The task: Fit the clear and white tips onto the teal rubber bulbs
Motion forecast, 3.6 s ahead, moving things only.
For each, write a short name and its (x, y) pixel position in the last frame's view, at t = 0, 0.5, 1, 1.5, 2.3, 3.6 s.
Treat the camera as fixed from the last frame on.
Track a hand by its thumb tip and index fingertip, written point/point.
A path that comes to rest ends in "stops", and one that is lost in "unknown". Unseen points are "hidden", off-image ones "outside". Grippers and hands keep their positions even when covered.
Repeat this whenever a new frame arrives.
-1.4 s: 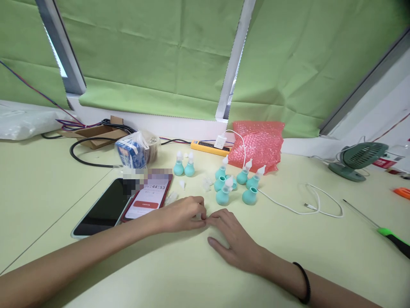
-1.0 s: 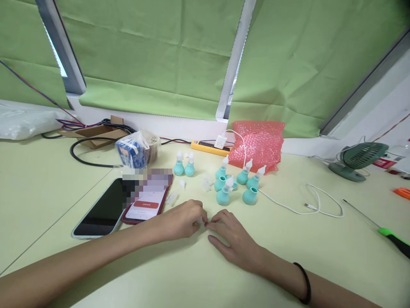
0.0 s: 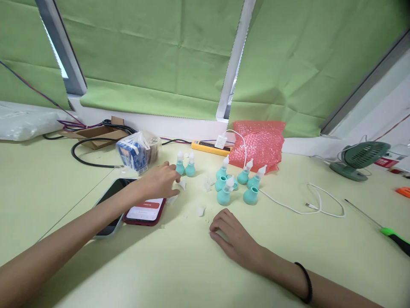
clear plastic connector tube: (172, 198) (183, 201) (207, 223) (209, 221) (211, 222) (212, 225)
left hand: (178, 191)/(177, 185) (185, 205)/(181, 200) (205, 227)/(208, 224) (206, 223)/(211, 221) (210, 222)/(216, 224) (209, 227)/(213, 226)
right hand: (214, 232)/(212, 236) (215, 232)/(212, 235) (224, 212)/(224, 216) (218, 217)/(217, 220) (218, 218)/(217, 221) (221, 223)/(214, 224)

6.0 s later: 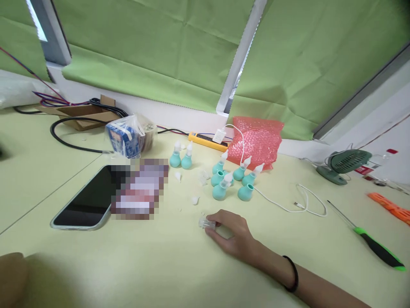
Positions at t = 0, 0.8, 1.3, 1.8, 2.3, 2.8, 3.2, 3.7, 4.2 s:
clear plastic connector tube: (207, 224) (205, 224) (213, 222) (214, 219) (222, 218) (223, 224) (221, 232) (217, 231) (214, 238)
teal rubber bulb: (217, 179) (217, 179) (217, 179) (218, 178) (208, 202) (203, 231) (200, 237) (198, 235) (196, 240)
right hand: (210, 229)/(207, 222) (213, 230)/(206, 227) (216, 226)/(216, 223) (217, 223)/(216, 219) (222, 224)/(225, 219) (228, 232)/(233, 226) (225, 240)/(229, 233) (218, 242)/(220, 230) (218, 248)/(214, 236)

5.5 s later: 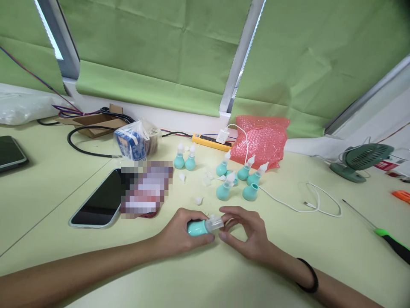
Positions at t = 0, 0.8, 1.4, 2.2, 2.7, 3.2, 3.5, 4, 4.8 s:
clear plastic connector tube: (214, 223) (214, 232) (212, 236) (201, 206) (200, 207) (206, 218) (206, 217) (208, 220) (203, 217)
teal rubber bulb: (197, 228) (198, 234) (198, 240) (188, 218) (187, 220) (190, 227) (190, 225) (192, 228) (188, 227)
white pointed tip: (199, 200) (199, 200) (199, 200) hidden hidden (216, 215) (215, 216) (219, 217) (215, 213)
left hand: (214, 239)/(213, 234) (205, 242)/(201, 247) (200, 243)/(200, 243) (203, 213)/(203, 210) (203, 216)/(201, 203) (206, 228)/(207, 212) (208, 227)/(208, 213) (209, 229)/(210, 217) (207, 225)/(209, 218)
right hand: (221, 234)/(217, 213) (221, 241)/(215, 228) (214, 246)/(222, 241) (212, 216)/(205, 200) (211, 209)/(203, 203) (221, 221)/(213, 212) (225, 220)/(214, 218) (219, 226)/(214, 215) (215, 221)/(213, 210)

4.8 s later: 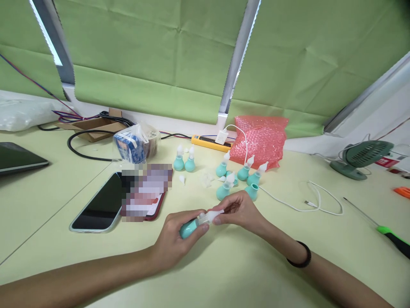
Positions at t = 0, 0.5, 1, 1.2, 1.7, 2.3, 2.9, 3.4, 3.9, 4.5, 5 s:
clear plastic connector tube: (203, 219) (203, 220) (204, 221) (205, 219) (198, 198) (193, 170) stops
teal rubber bulb: (188, 229) (188, 230) (189, 229) (189, 229) (184, 207) (192, 180) stops
white pointed tip: (215, 215) (214, 215) (213, 219) (212, 218) (205, 195) (194, 164) stops
clear plastic connector tube: (206, 181) (206, 181) (206, 181) (206, 181) (206, 181) (206, 181) hidden hidden hidden (199, 224) (198, 224)
left hand: (207, 227)/(209, 220) (207, 227)/(209, 217) (207, 228)/(207, 216) (207, 227)/(208, 220) (201, 204)/(200, 194) (196, 171)/(194, 170) (206, 194)/(207, 197) (204, 192)/(204, 196) (194, 204)/(201, 201) (191, 228)/(197, 227) (195, 228)/(200, 227)
right hand: (215, 223)/(212, 212) (212, 226)/(212, 213) (214, 222)/(209, 215) (215, 220)/(209, 217) (211, 213)/(206, 209) (205, 226)/(201, 229) (182, 258)/(174, 228) (195, 226)/(187, 228) (196, 224)/(193, 228) (208, 219)/(205, 222) (203, 226)/(199, 225)

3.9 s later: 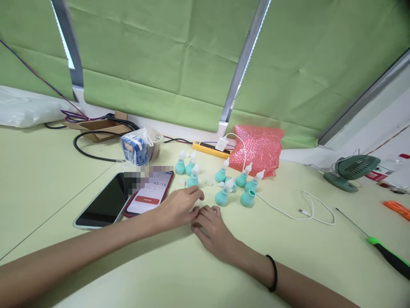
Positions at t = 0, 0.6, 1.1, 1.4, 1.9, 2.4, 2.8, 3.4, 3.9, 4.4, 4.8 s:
left hand: (195, 205)/(202, 203) (192, 228)/(197, 227) (195, 227)/(200, 227) (195, 225)/(200, 218) (199, 220)/(201, 212) (201, 220)/(203, 215) (200, 222)/(203, 218) (200, 221)/(202, 219) stops
right hand: (196, 224)/(193, 228) (208, 219)/(206, 222) (204, 226)/(200, 225) (206, 219)/(202, 219) (205, 214)/(204, 214) (206, 218)/(203, 214) (206, 219)/(201, 216) (208, 220)/(201, 217) (208, 223)/(202, 217) stops

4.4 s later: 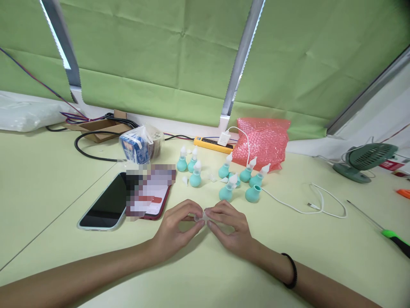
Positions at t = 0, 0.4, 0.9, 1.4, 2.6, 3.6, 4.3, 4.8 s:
clear plastic connector tube: (202, 218) (203, 219) (210, 223) (210, 228) (207, 225) (207, 228) (204, 222) (204, 220)
teal rubber bulb: (252, 193) (252, 193) (252, 193) (252, 193) (252, 193) (252, 193) (253, 193) (231, 222)
left hand: (203, 221)/(204, 222) (203, 221)/(205, 221) (203, 229)/(209, 229) (204, 237)/(214, 238) (204, 230)/(213, 219) (205, 232)/(208, 225) (201, 228)/(202, 221) (202, 225)/(206, 214)
right hand: (211, 223)/(204, 216) (212, 222)/(204, 216) (213, 216)/(207, 212) (206, 230)/(206, 232) (209, 230)/(205, 227) (251, 186)/(248, 185) (249, 190)/(249, 179) (233, 231)/(231, 212)

